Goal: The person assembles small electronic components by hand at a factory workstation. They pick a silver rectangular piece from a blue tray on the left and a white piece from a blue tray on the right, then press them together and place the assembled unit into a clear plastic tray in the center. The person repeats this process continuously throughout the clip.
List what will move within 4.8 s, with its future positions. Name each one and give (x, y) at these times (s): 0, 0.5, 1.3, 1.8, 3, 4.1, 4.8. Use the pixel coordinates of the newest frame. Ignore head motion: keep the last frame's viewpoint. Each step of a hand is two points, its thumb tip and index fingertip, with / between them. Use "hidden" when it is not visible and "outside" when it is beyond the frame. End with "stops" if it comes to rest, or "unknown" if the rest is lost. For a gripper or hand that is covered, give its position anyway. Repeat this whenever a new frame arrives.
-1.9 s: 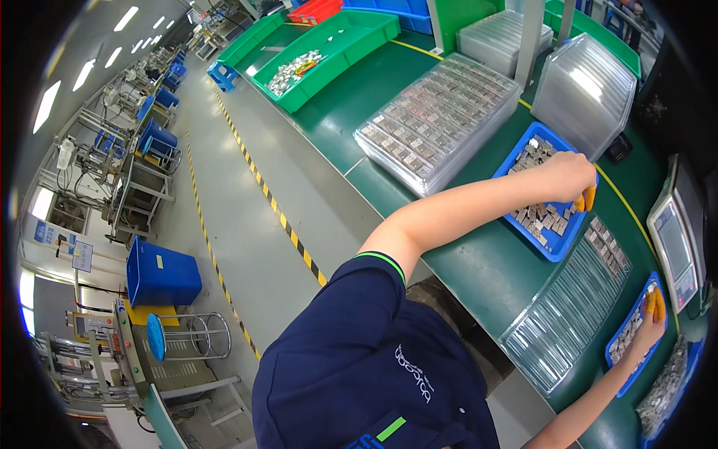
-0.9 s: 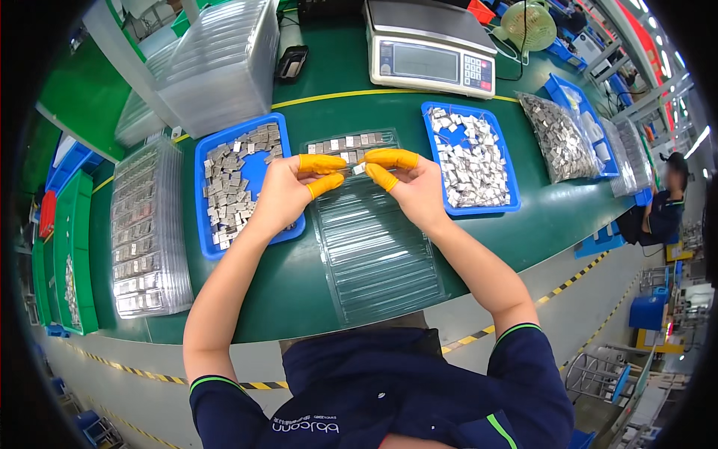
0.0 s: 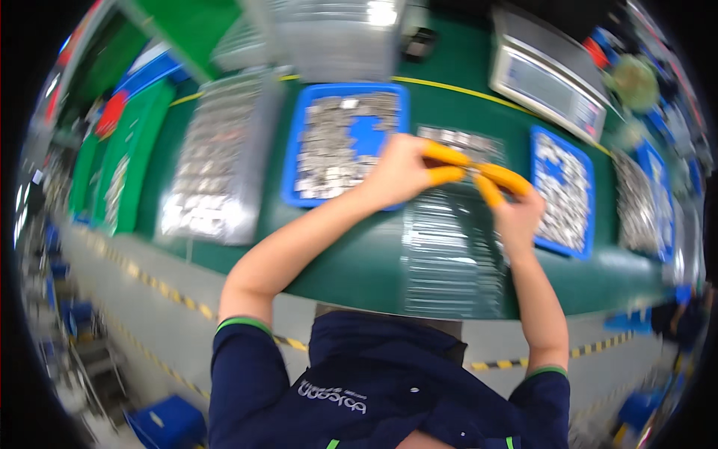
silver rectangular metal shell: (470, 169) (471, 191) hidden hidden (496, 163) (491, 169) (509, 149)
left hand: (458, 178)/(462, 161) (457, 194)/(469, 179) (457, 179)/(455, 180) (462, 179)/(459, 178) (471, 157)/(473, 151) (469, 170)/(470, 156) (484, 148)/(483, 138)
right hand: (482, 183)/(485, 169) (477, 198)/(478, 188) (468, 191)/(476, 162) (476, 184)/(481, 170) (497, 171)/(500, 155) (482, 175)/(477, 166) (503, 164)/(509, 152)

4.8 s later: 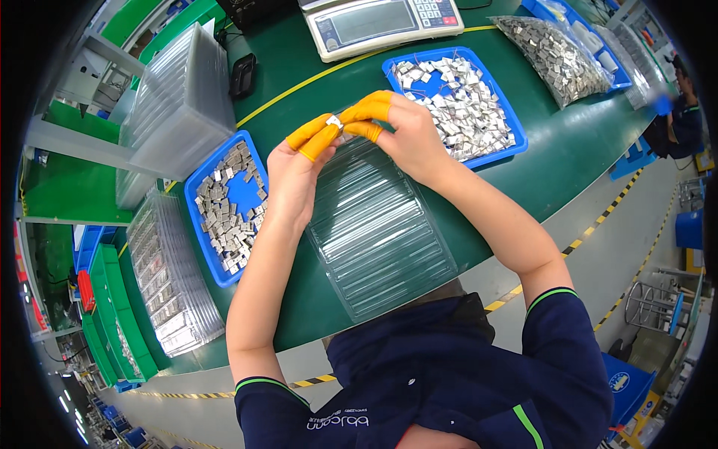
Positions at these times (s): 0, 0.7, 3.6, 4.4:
silver rectangular metal shell: (334, 121) (361, 129) (356, 122) (356, 122)
left hand: (330, 131)/(330, 119) (367, 160)/(336, 127) (400, 276)/(393, 222) (398, 276)/(393, 233)
right hand: (358, 129)/(354, 114) (370, 129)/(371, 121) unknown

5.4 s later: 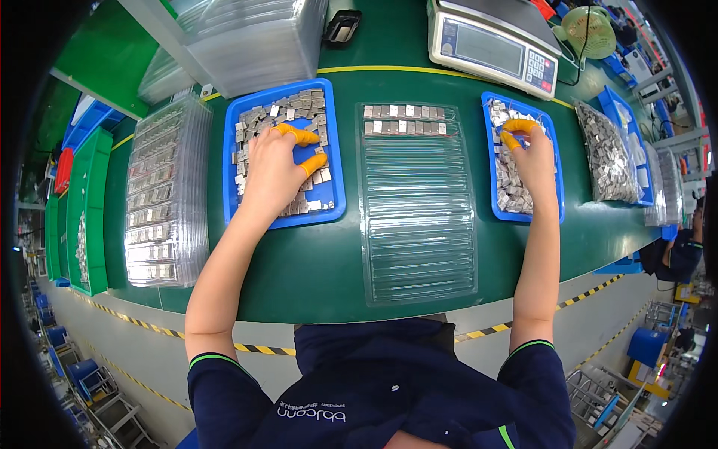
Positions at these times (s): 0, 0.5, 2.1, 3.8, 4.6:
left hand: (316, 156)/(308, 139) (319, 158)/(311, 148) (320, 163)/(323, 149) (368, 186)/(370, 170) (372, 185)/(377, 173)
right hand: (508, 136)/(511, 127) (497, 125)/(504, 113) unknown

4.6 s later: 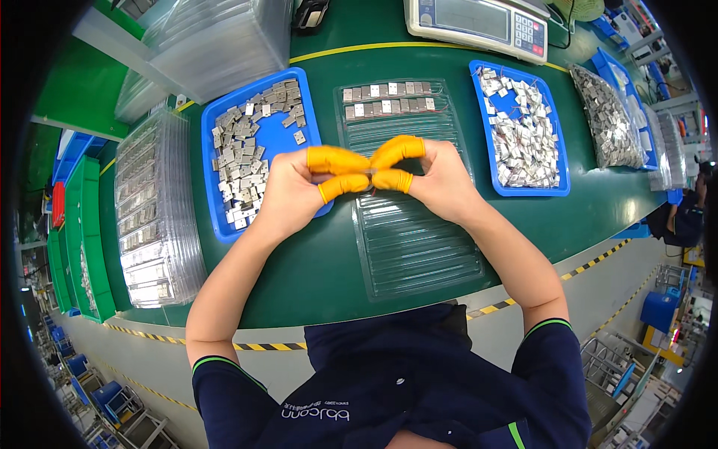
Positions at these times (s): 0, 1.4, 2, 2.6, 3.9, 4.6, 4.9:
silver rectangular metal shell: (370, 173) (377, 139) (358, 142) stops
left hand: (359, 176)/(362, 162) (418, 274)/(422, 213) (425, 282)/(429, 227) (426, 282)/(432, 226) (356, 168)/(354, 137) (278, 138)/(276, 122) (294, 143)/(288, 131)
right hand: (379, 181)/(375, 165) (402, 140)/(398, 130) (378, 155)/(375, 142) (482, 114)/(488, 93) (507, 97)/(506, 83) (492, 115)/(496, 103) (508, 109)/(511, 102)

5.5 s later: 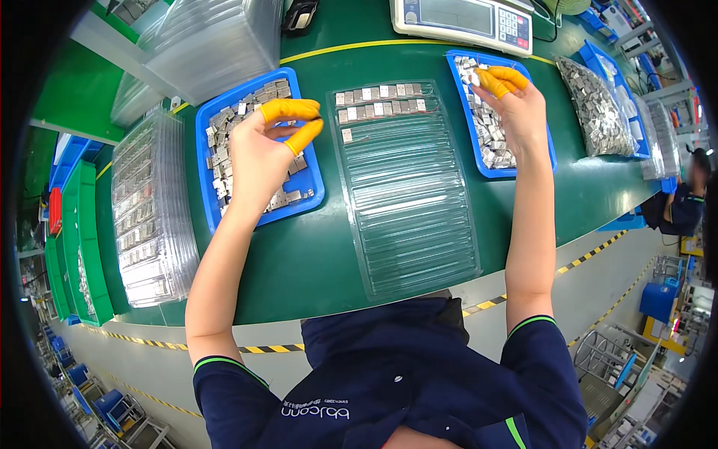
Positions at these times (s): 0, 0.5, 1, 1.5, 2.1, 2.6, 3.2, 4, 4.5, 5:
silver rectangular metal shell: (317, 118) (335, 130) (351, 147) (354, 152) (356, 149) (365, 159) (359, 154) (362, 132) stops
small white component: (476, 79) (375, 138) (363, 145) (366, 151) (370, 151) (374, 160) hidden hidden hidden hidden
left hand: (314, 128)/(310, 111) (337, 142)/(331, 123) (346, 158)/(347, 149) (352, 164)/(353, 153) (348, 157)/(349, 139) (356, 163)/(359, 149) (357, 147)/(359, 155) (282, 122)/(276, 115) stops
right hand: (490, 79)/(487, 71) (383, 144)/(377, 127) (374, 154)/(369, 137) (376, 158)/(374, 139) (379, 160)/(374, 139) (378, 165)/(370, 153) (381, 156)/(367, 124) (381, 132)/(379, 122) (483, 87)/(487, 77) (482, 105)/(483, 96)

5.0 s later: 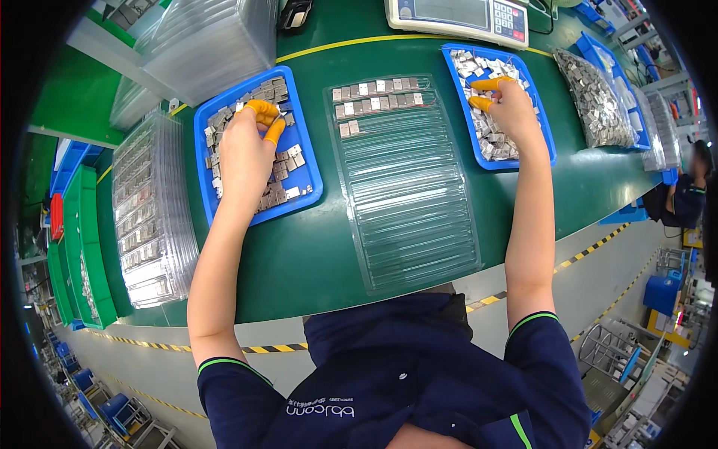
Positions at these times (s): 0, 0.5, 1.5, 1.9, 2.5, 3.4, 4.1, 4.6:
silver rectangular metal shell: hidden (320, 114) (334, 125) (338, 128) (334, 128) (351, 139) (361, 154) hidden
small white component: hidden hidden hidden hidden hidden (364, 139) (369, 156) hidden
left hand: (278, 123)/(271, 113) (316, 123)/(312, 111) (327, 136)/(325, 121) (331, 138)/(329, 123) (333, 135)/(329, 122) (348, 147)/(347, 136) (354, 157)/(356, 147) (351, 143)/(353, 153)
right hand: (480, 98)/(482, 90) (484, 91)/(486, 80) (478, 104)/(478, 91) (478, 100)/(475, 87) (475, 82)/(477, 71) (378, 142)/(370, 124) (373, 157)/(368, 146) (381, 148)/(359, 121)

